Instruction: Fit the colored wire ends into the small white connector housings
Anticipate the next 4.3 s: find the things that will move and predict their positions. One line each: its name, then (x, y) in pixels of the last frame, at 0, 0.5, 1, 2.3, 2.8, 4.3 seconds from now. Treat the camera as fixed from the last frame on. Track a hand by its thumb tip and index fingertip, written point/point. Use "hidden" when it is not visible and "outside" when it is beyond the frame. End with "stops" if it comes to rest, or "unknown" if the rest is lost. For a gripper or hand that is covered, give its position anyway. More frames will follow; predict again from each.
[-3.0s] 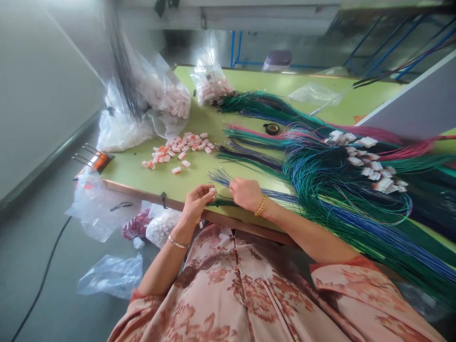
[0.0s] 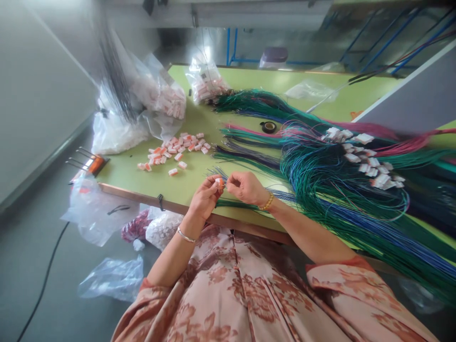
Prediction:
blue wire: (234, 190) (233, 191) (234, 193) (240, 196) stops
right hand: (227, 187)/(229, 189) (224, 189)/(227, 192) (226, 191)/(227, 194) (246, 148)/(245, 150) (240, 157)/(239, 158) (234, 158)/(233, 157)

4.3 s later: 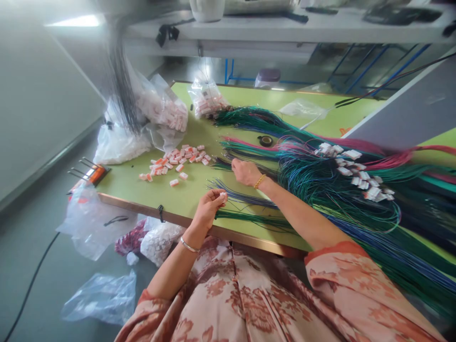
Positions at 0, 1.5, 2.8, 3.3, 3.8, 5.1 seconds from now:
small white connector housing: (223, 196) (226, 187) stops
black wire: (235, 166) (238, 192) (246, 193) (246, 192) (246, 192) hidden
gray wire: hidden hidden hidden hidden (264, 154) (238, 188)
left hand: (228, 195)/(225, 194) (228, 188)/(226, 185) stops
right hand: (234, 169)/(233, 168) (238, 193)/(238, 195) (252, 171)/(249, 173) (261, 162)/(260, 162) (262, 160)/(262, 159) (238, 190)/(239, 190)

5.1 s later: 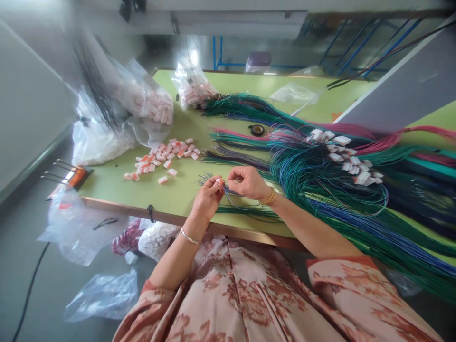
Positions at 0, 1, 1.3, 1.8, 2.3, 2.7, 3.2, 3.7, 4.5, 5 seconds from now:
gray wire: (228, 182) (230, 194) (228, 194) (229, 194) (231, 198) (230, 199) (230, 197) hidden hidden hidden
thin brownish wire: hidden hidden hidden hidden hidden (256, 153) (230, 149) (229, 172) (231, 178) (231, 181)
right hand: (228, 184)/(230, 185) (227, 186)/(229, 191) (230, 185)/(228, 184) (229, 187)/(229, 191) (237, 172)/(236, 175) (259, 158)/(256, 158) (229, 154)/(231, 154) (229, 173)/(231, 176) (231, 179)/(233, 183) (230, 179)/(231, 183)

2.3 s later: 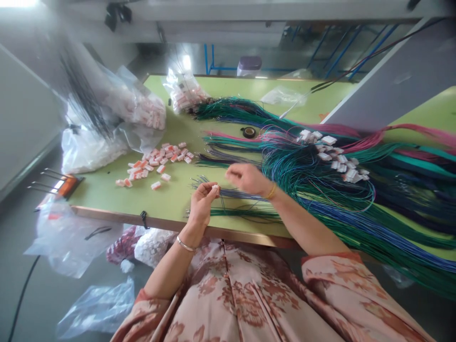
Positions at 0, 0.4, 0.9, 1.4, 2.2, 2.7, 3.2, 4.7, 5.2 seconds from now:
small white connector housing: (215, 188) (214, 188) (214, 187) (213, 179) stops
thin brownish wire: hidden (248, 155) (222, 152) (221, 175) (223, 181) (223, 184) (225, 188) (231, 181) (231, 181)
left hand: (219, 187)/(215, 186) (218, 187)/(215, 185) (218, 186)/(215, 184) (216, 180)/(213, 178) stops
right hand: (229, 174)/(228, 178) (251, 160)/(248, 160) (221, 157)/(223, 157) (221, 176)/(223, 179) (223, 182)/(226, 185) (223, 182)/(224, 186) (225, 169)/(224, 171) (219, 146)/(218, 148) (215, 150)/(215, 151)

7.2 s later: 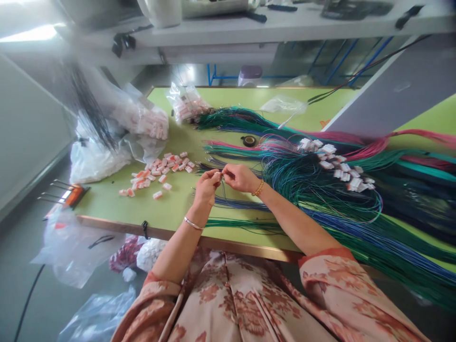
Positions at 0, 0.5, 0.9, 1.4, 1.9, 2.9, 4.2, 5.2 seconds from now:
pink wire: hidden hidden hidden (229, 144) (224, 144) (222, 165) (224, 175) (231, 175)
right hand: (226, 177)/(224, 177) (226, 175)/(225, 176) (234, 147)/(231, 147) (230, 149)/(230, 149) (225, 147)/(225, 148) (222, 167)/(222, 166) (224, 175)/(224, 176) (222, 140)/(220, 140)

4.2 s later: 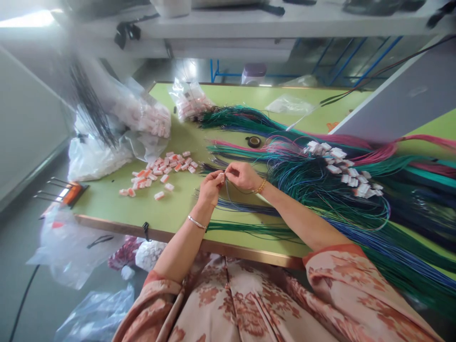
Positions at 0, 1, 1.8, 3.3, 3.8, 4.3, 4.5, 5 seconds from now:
small white connector housing: (222, 176) (221, 176) (221, 176) (225, 176) (225, 176) (224, 174) (224, 174) (348, 132)
pink wire: (227, 177) (235, 177) (236, 177) hidden hidden hidden hidden hidden
light green wire: hidden (225, 135) (222, 143) (231, 186) (231, 188) (229, 188) (230, 187) (329, 155)
right hand: (228, 176)/(228, 177) (225, 140)/(223, 140) (221, 144)/(222, 146) (230, 177)/(231, 179) (231, 177)/(230, 179) (229, 177)/(229, 176) (225, 189)/(224, 174) (332, 142)/(337, 132)

